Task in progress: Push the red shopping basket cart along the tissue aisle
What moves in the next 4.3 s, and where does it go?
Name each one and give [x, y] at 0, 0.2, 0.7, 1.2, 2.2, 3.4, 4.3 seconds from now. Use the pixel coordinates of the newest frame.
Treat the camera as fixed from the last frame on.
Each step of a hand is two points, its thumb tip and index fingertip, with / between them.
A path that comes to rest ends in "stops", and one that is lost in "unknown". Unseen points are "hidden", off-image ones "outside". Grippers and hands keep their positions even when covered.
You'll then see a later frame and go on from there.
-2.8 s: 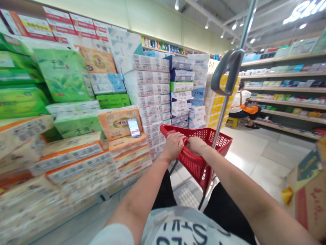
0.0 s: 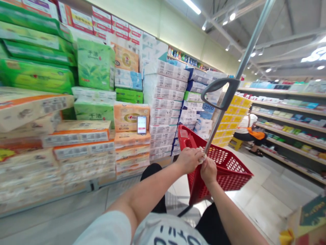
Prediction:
crumpled whitish cleaning cloth: [202, 157] [201, 158] [200, 158] [195, 148] [198, 154] [201, 158] [199, 154]
left hand: [201, 160]/[203, 156] [201, 162]/[201, 155] [202, 164]/[198, 158] [197, 151]/[193, 150] [198, 152]/[195, 154] [202, 161]/[201, 158] [198, 157]/[198, 154]
right hand: [204, 160]/[201, 160] [204, 159]/[201, 159] [204, 160]/[201, 160] [203, 160]/[200, 160] [203, 159]/[200, 161] [204, 162]/[201, 162] [199, 164]/[202, 156]

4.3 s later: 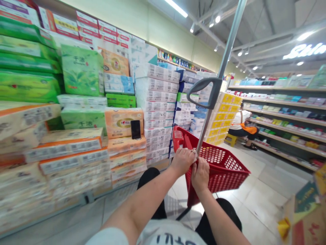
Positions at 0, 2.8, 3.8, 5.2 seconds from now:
left hand: [194, 158]/[193, 154] [152, 138]/[152, 133] [197, 164]/[198, 159] [195, 161]/[194, 156]

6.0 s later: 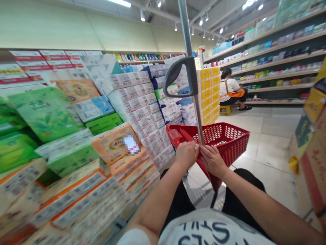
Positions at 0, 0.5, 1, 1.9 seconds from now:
left hand: [198, 147]/[195, 148] [198, 153]/[196, 147] [199, 159]/[200, 152] [191, 154]/[194, 147]

